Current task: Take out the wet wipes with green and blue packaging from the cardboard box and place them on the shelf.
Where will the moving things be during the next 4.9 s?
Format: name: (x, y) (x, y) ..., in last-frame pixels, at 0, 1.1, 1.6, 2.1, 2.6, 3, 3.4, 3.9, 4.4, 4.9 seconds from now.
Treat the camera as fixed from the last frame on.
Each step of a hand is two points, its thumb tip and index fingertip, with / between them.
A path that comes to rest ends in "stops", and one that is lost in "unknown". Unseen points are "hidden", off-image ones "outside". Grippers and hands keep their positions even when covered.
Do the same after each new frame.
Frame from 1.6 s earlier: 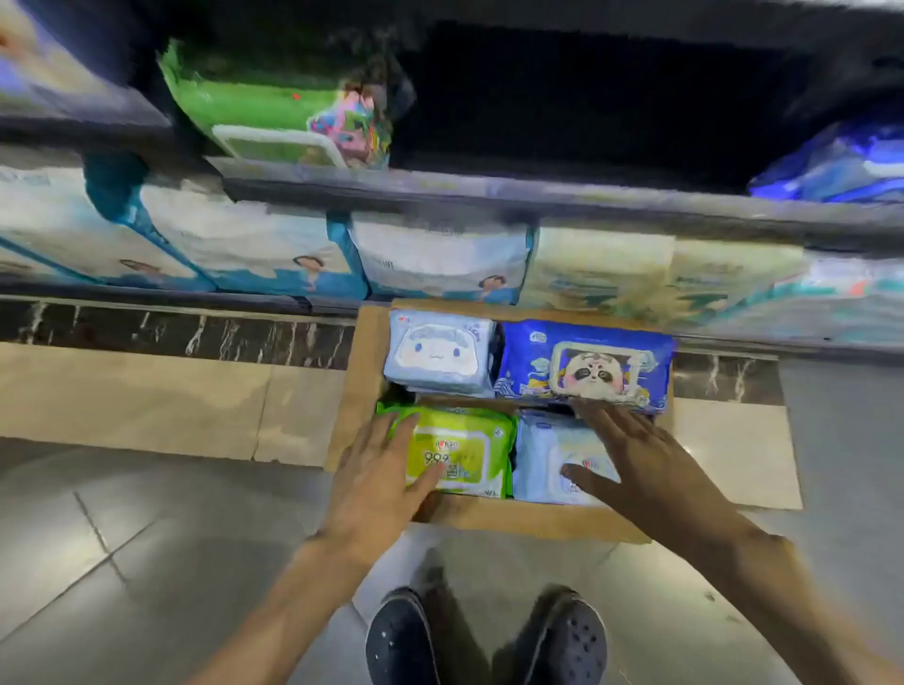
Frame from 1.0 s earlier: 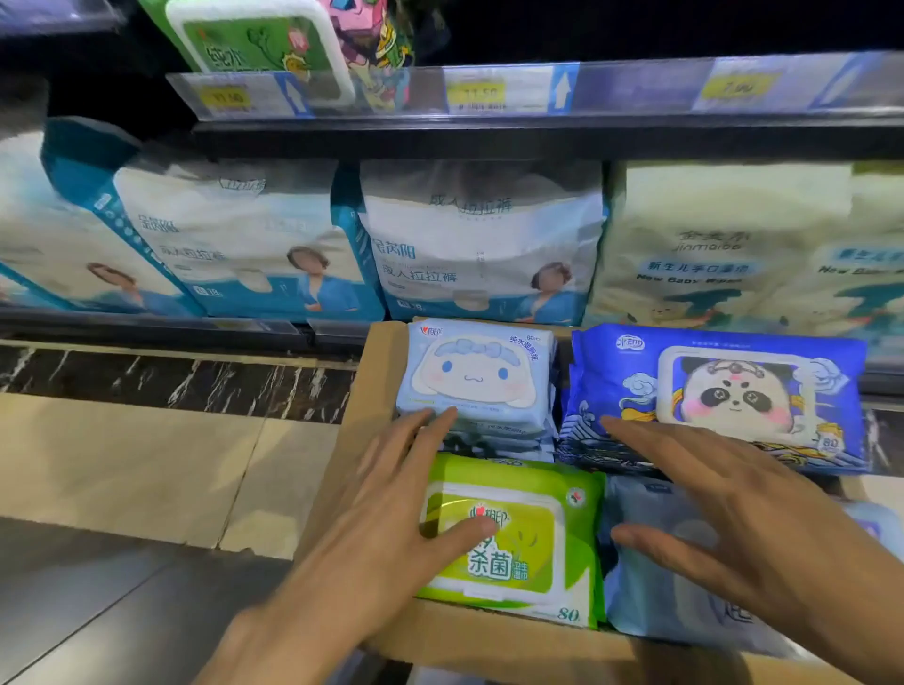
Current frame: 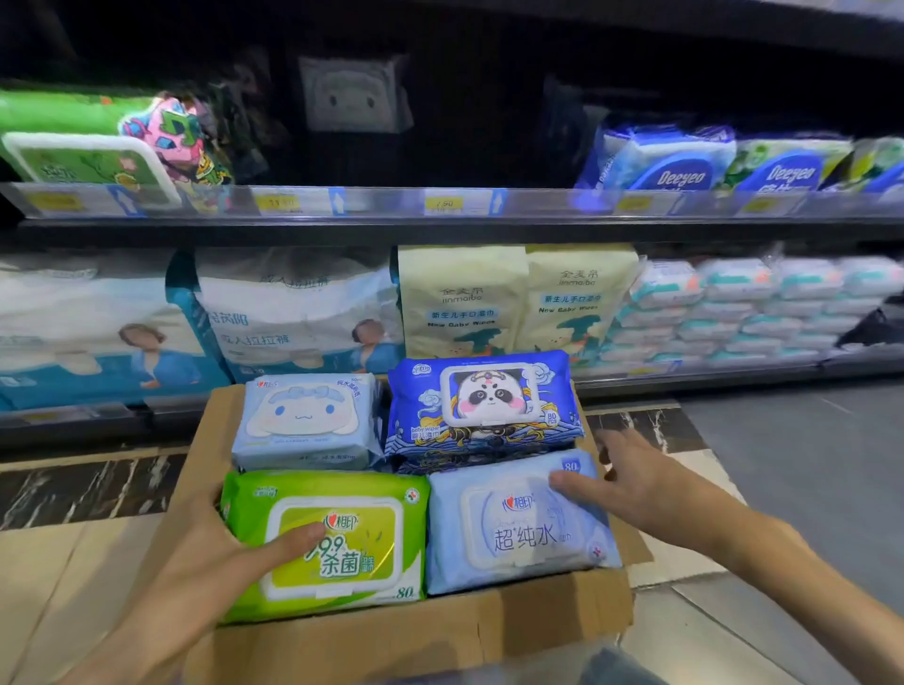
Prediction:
green wet wipes pack: (328, 544) (314, 533) (234, 203) outside outside outside outside outside outside outside
pale blue wet wipes pack: (520, 520) (522, 506) (583, 194) outside outside outside outside outside outside outside
left hand: (339, 535)/(279, 490) (297, 541)/(261, 398) (193, 223)/(110, 123) outside outside outside outside outside outside outside
right hand: (554, 482)/(575, 464) (543, 508)/(537, 455) (632, 202)/(615, 161) (704, 54)/outside (616, 17)/outside outside outside outside outside outside

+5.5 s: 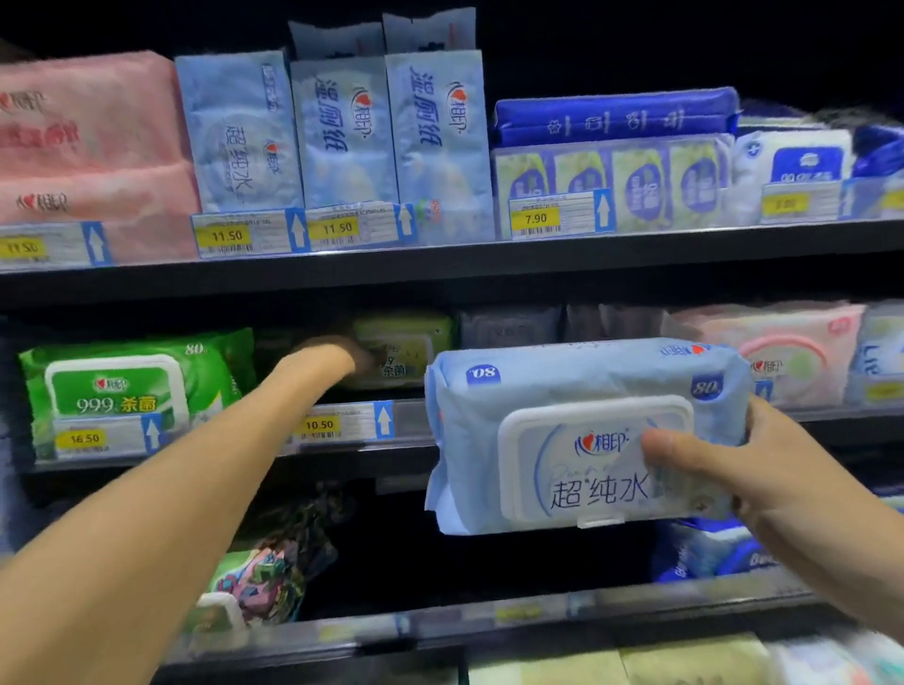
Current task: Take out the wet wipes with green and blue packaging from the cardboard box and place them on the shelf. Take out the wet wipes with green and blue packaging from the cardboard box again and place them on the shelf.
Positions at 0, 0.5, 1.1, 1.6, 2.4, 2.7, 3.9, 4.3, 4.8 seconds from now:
pale blue wet wipes pack: (588, 436) (481, 363) (496, 373) (492, 374) (525, 333) (550, 374) stops
left hand: (381, 350)/(352, 356) (327, 428)/(328, 380) (352, 443)/(359, 399) (372, 437)/(383, 401) (403, 430)/(410, 383) (392, 519)/(398, 460) outside outside outside
right hand: (664, 495)/(621, 401) (564, 356)/(590, 263) (564, 369)/(603, 288) (538, 351)/(549, 345) (532, 335)/(567, 320) (530, 351)/(552, 311) outside outside outside

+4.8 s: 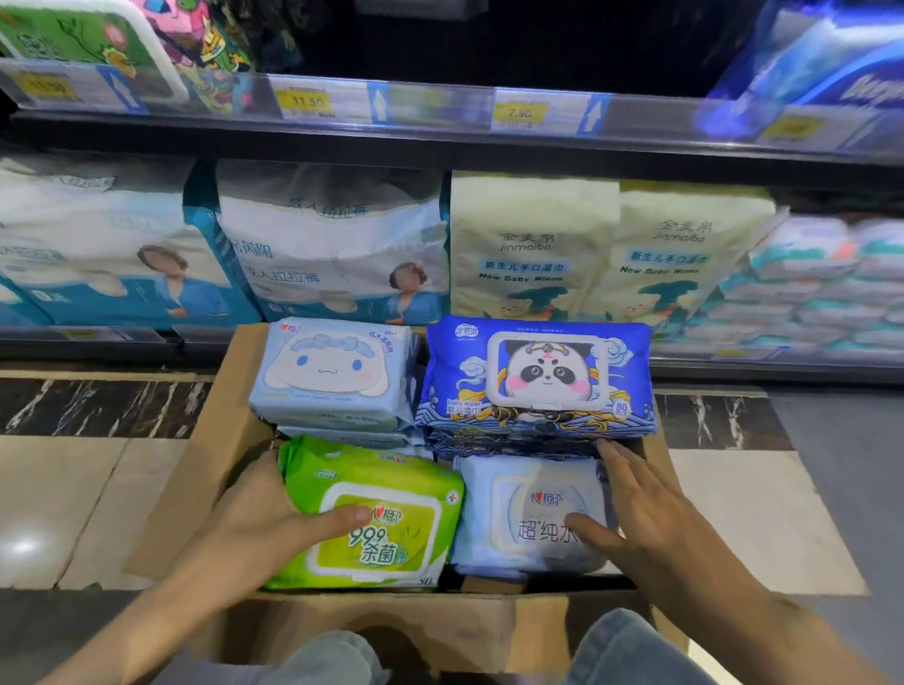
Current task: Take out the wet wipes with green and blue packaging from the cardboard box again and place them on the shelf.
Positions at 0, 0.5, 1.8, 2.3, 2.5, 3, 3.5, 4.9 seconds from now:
green wet wipes pack: (367, 516) (310, 512) (166, 336) hidden hidden hidden outside outside
pale blue wet wipes pack: (534, 516) (513, 535) (560, 397) (749, 101) (750, 54) outside outside hidden
left hand: (376, 522)/(346, 458) (306, 531)/(283, 446) (91, 402)/(97, 259) unknown
right hand: (576, 527)/(612, 467) (523, 539)/(555, 479) (622, 432)/(608, 363) (840, 165)/(796, 87) unknown

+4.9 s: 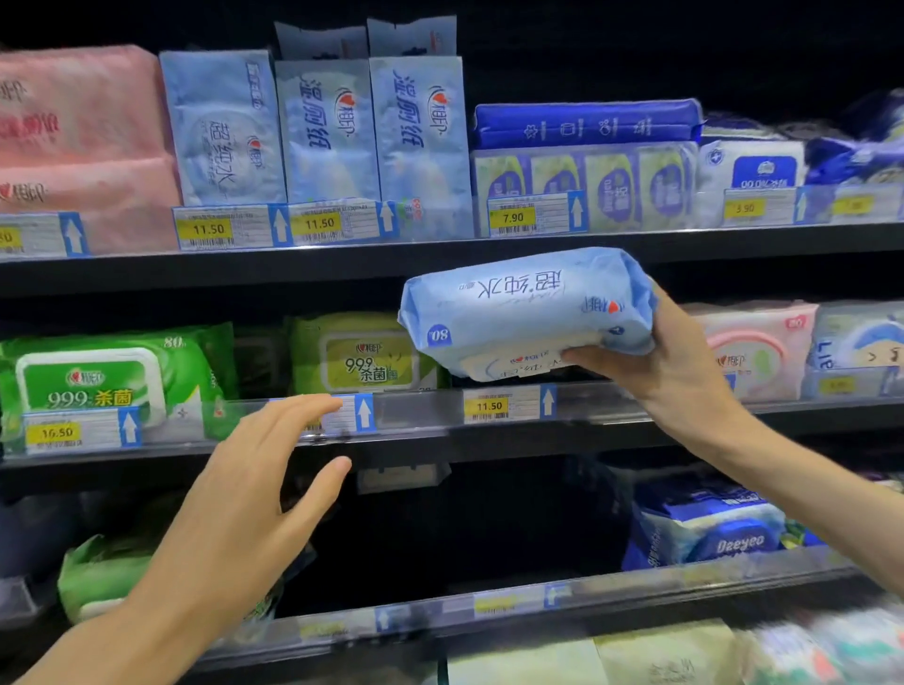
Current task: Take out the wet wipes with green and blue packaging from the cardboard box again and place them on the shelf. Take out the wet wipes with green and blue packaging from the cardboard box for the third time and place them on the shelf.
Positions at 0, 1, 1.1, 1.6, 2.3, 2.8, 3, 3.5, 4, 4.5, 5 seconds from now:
pale blue wet wipes pack: (528, 314) (519, 347) (528, 348) stops
left hand: (346, 467)/(346, 397) (381, 515)/(386, 454) (366, 552)/(379, 485) outside outside outside outside outside outside outside outside
right hand: (567, 355)/(589, 274) (539, 330)/(577, 329) (545, 334)/(583, 307) outside outside outside outside outside outside outside outside

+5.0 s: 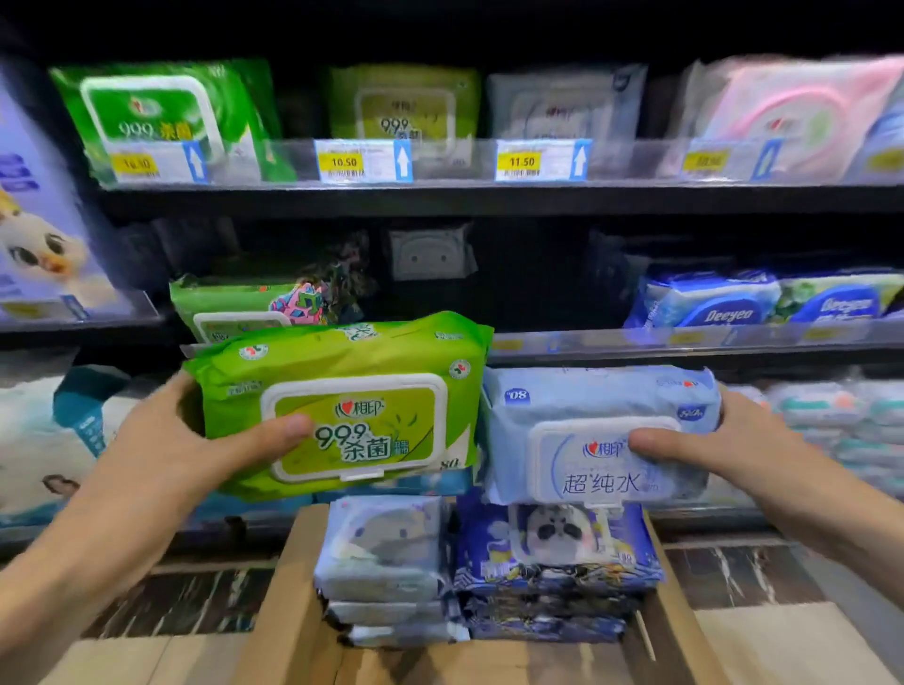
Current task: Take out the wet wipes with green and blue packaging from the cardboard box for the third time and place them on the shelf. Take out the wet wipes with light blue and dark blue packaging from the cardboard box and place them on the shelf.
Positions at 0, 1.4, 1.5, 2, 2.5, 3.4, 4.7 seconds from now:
green wet wipes pack: (343, 407) (410, 57) (414, 58) (414, 114) (395, 120) (385, 129) (385, 129)
pale blue wet wipes pack: (599, 435) (557, 210) (548, 228) (534, 232) (574, 183) (583, 61) (578, 132)
left hand: (317, 449)/(289, 381) (380, 106)/(326, 0) (379, 108)/(324, 4) (392, 108)/(347, 125) (369, 109)/(319, 129) (413, 194)/(407, 114) (400, 524)/(407, 472)
right hand: (635, 441)/(624, 396) (614, 229)/(601, 161) (594, 237)/(586, 190) (580, 234)/(576, 182) (624, 180)/(612, 136) (597, 104)/(654, 3) (522, 500)/(510, 416)

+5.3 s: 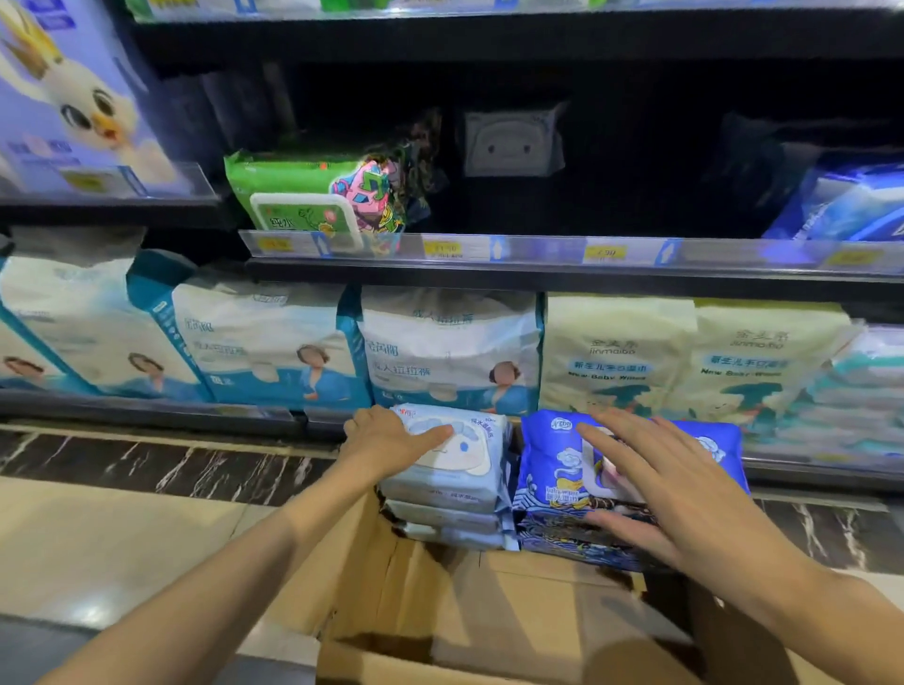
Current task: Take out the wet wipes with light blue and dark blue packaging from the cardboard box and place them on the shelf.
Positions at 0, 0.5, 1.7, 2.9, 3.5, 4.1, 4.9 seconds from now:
light blue cartoon puppy wipes pack: (446, 452) (464, 455) (417, 467) (527, 132) (509, 161) (510, 145) (515, 124)
dark blue panda wipes pack: (629, 466) (629, 466) (617, 474) (737, 295) (650, 288) (661, 250) (656, 168)
left hand: (459, 422)/(388, 419) (485, 429)/(400, 398) (412, 458)/(395, 435) (509, 174)/(460, 85) (496, 164)/(471, 149) (505, 153)/(474, 149) (473, 176)/(476, 154)
right hand: (588, 512)/(582, 431) (616, 486)/(628, 415) (653, 460)/(647, 463) (838, 310)/(837, 250) (731, 329)/(711, 260) (745, 259)/(729, 233) (704, 129)/(727, 141)

